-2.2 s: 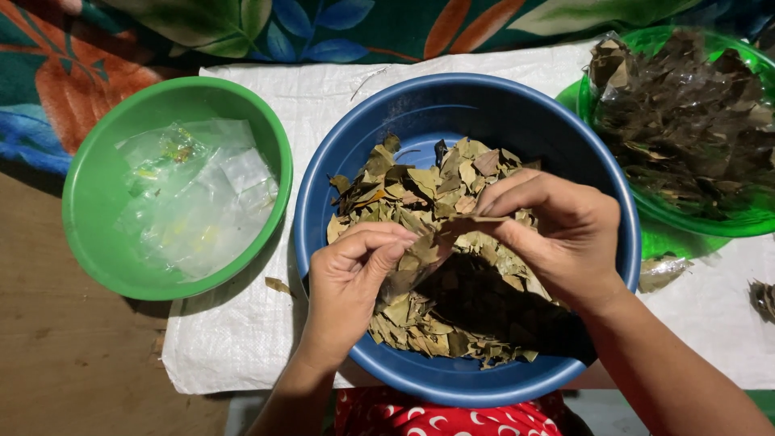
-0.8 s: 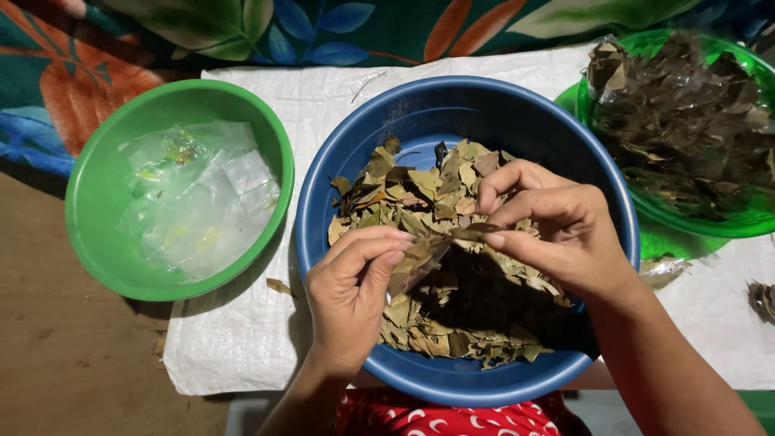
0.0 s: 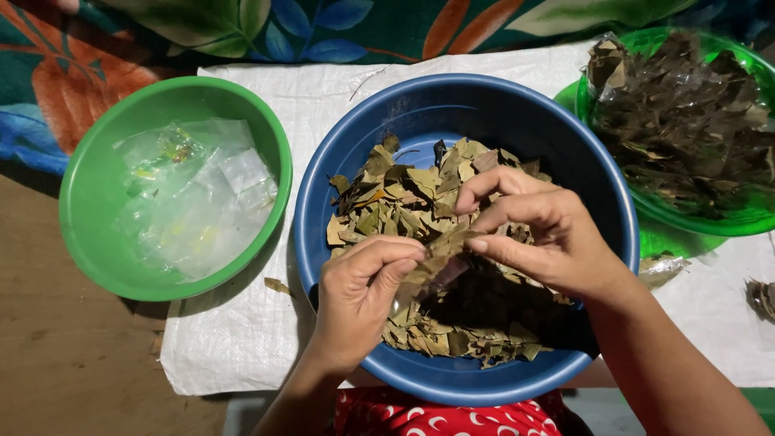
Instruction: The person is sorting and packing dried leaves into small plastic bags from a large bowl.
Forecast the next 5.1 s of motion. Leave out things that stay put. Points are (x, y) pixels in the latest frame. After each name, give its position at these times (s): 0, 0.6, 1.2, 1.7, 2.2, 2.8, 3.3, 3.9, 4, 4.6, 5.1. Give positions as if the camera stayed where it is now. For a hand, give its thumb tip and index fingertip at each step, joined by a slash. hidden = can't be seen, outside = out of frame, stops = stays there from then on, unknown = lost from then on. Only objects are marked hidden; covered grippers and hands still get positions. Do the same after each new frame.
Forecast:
small clear plastic bag of leaves: (426, 269) (419, 258) (423, 253) (427, 261) (426, 269) (440, 259) (593, 200) (674, 227) (672, 214) (661, 192) hidden
left hand: (413, 261)/(424, 258) (434, 270)/(432, 245) (428, 269)/(393, 202) (440, 280)/(411, 205) (422, 272)/(434, 255) (432, 272)/(437, 258) (435, 289)/(426, 266) (426, 298)/(418, 274) stops
right hand: (470, 246)/(463, 242) (458, 253)/(457, 255) (459, 241)/(464, 242) (454, 255)/(438, 224) (441, 273)/(427, 262) (437, 299)/(421, 250) (657, 263)/(643, 204) (701, 238)/(705, 234) (699, 228)/(699, 225) (659, 206)/(667, 191) (515, 257)/(496, 255)

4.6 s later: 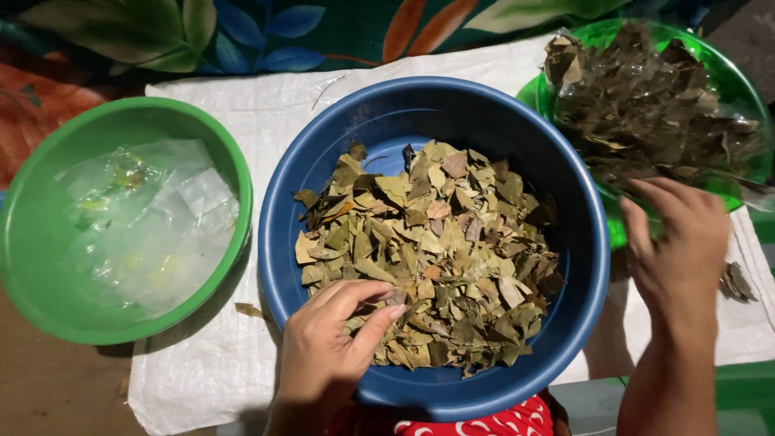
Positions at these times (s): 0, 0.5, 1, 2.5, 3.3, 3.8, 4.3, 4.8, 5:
small clear plastic bag of leaves: hidden hidden hidden hidden (275, 228) (403, 256) (405, 259) (362, 220) (360, 216)
small bunch of dried leaves: hidden hidden hidden hidden (470, 277) (453, 273) (449, 260) (457, 232) (454, 228)
left hand: (399, 313)/(390, 290) (400, 315)/(391, 293) (399, 312)/(390, 288) (132, 257)/(135, 256) (256, 222)/(258, 201) (387, 259)/(385, 265) (381, 251)/(376, 245) (349, 231)/(368, 243) (350, 227)/(371, 230)
right hand: (623, 199)/(629, 184) (486, 263)/(468, 261) (417, 347)/(433, 287) (437, 296)/(434, 285) (470, 291)/(444, 280) (459, 290)/(457, 285) (459, 273)/(456, 251) (469, 236)/(473, 225) (466, 232)/(472, 228)

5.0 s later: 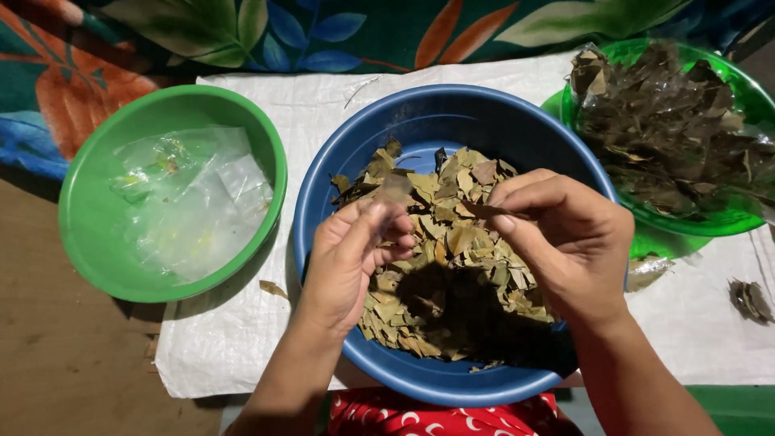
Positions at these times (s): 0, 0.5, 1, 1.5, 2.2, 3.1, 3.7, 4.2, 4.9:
small clear plastic bag of leaves: (391, 200) (413, 223) (426, 250) (426, 253) (409, 245) (422, 253) (430, 247) (436, 245) (430, 248)
small bunch of dried leaves: (481, 211) (463, 220) (448, 245) hidden hidden hidden hidden hidden hidden
few dried leaves: hidden hidden hidden hidden hidden (467, 221) (456, 221) (448, 221) (473, 219)
left hand: (381, 209)/(400, 214) (398, 221)/(411, 230) (443, 256)/(447, 235) (440, 255)/(445, 235) (399, 244)/(392, 238) (407, 248)/(419, 245) (425, 256)/(430, 245) (421, 259)/(428, 238) (417, 255)/(429, 244)
right hand: (491, 215)/(497, 212) (479, 226)/(483, 224) (462, 250)/(440, 238) (448, 251)/(443, 246) (473, 254)/(466, 256) (477, 223)/(468, 204) (472, 227)/(468, 220) (463, 240)/(446, 192) (477, 227)/(480, 211)

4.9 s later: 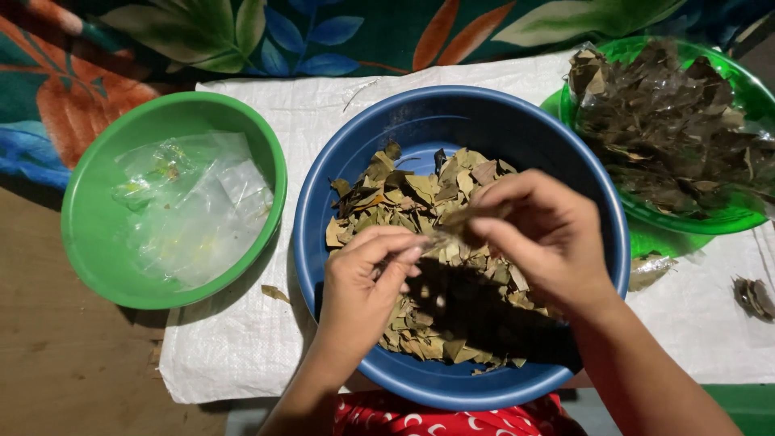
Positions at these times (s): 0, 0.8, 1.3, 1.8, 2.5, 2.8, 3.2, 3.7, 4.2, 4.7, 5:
small clear plastic bag of leaves: (426, 247) (423, 253) (420, 252) (416, 256) (392, 240) (399, 243) (406, 251) (411, 257) (414, 254) (435, 262) (431, 260)
few dried leaves: (467, 217) (442, 242) hidden hidden hidden hidden hidden hidden hidden hidden hidden
left hand: (414, 254)/(426, 242) (420, 262)/(422, 243) (423, 263)/(419, 231) (433, 272)/(422, 243) (386, 241)/(388, 240) (394, 244)/(398, 233) (384, 240)/(395, 238) (394, 246)/(405, 246) (391, 248)/(406, 241) (420, 263)/(436, 243) (420, 264)/(429, 241)
right hand: (472, 225)/(474, 208) (454, 247)/(452, 244) (471, 248)/(429, 233) (440, 267)/(458, 266) (433, 286)/(430, 283) (445, 309)/(424, 294) (447, 290)/(426, 274) (474, 261)/(474, 258) (470, 230)/(454, 214) (456, 251)/(456, 244) (467, 246)/(453, 240)

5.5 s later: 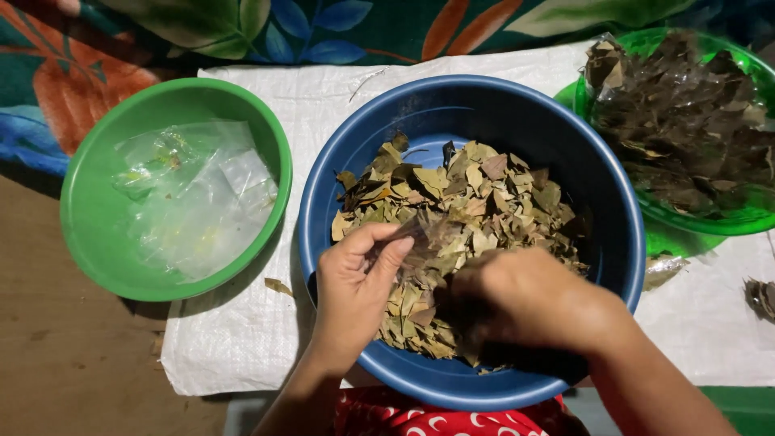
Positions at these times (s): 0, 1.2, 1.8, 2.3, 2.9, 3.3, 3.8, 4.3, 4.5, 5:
small clear plastic bag of leaves: (420, 246) (440, 260) (424, 247) (423, 250) (422, 257) (425, 251) (426, 258) stops
olive dried leaf: hidden hidden hidden (465, 201) (451, 237) (455, 224) (459, 225) (445, 242) (432, 245) (444, 229)
left hand: (407, 245)/(413, 236) (428, 258)/(434, 244) (415, 251)/(421, 226) (411, 250)/(411, 239) (412, 250)/(422, 239) (409, 248)/(420, 239) (414, 254)/(430, 241) (433, 270)/(432, 241) (422, 261)/(426, 247) (421, 266)/(420, 237)
right hand: (484, 340)/(449, 299) (477, 254)/(465, 247) (453, 242)/(445, 239) (492, 204)/(487, 184) (484, 236)/(469, 222) (498, 223)/(484, 209) (502, 223)/(481, 210) (464, 261)/(440, 241) (440, 260)/(429, 223) (462, 236)/(459, 227)

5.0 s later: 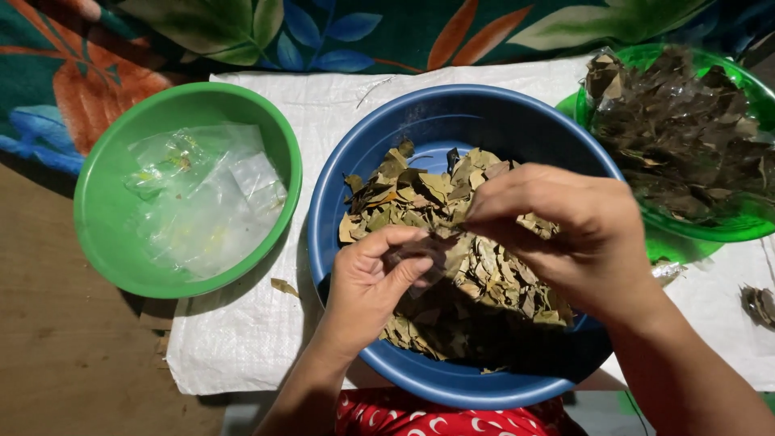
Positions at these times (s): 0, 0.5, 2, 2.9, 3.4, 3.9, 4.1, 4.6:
small clear plastic bag of leaves: (429, 258) (424, 262) (420, 261) (421, 231) (435, 241) (439, 247) (439, 249) (436, 252)
olive dried leaf: (453, 225) (441, 243) hidden hidden hidden hidden hidden hidden
brown dried leaf: hidden hidden hidden hidden (533, 187) (482, 200) (474, 213) (472, 216)
left hand: (427, 265)/(427, 236) (435, 267)/(435, 238) (438, 264)/(386, 186) (418, 245)/(406, 211) (426, 252)/(427, 246) (431, 252)/(435, 243) (432, 254)/(436, 246) (428, 258)/(434, 252)
right hand: (470, 233)/(467, 223) (444, 258)/(453, 251) (445, 278)/(439, 262) (465, 277)/(463, 272) (527, 203)/(537, 180) (490, 211)/(486, 182) (480, 226)/(472, 195) (500, 223)/(487, 198)

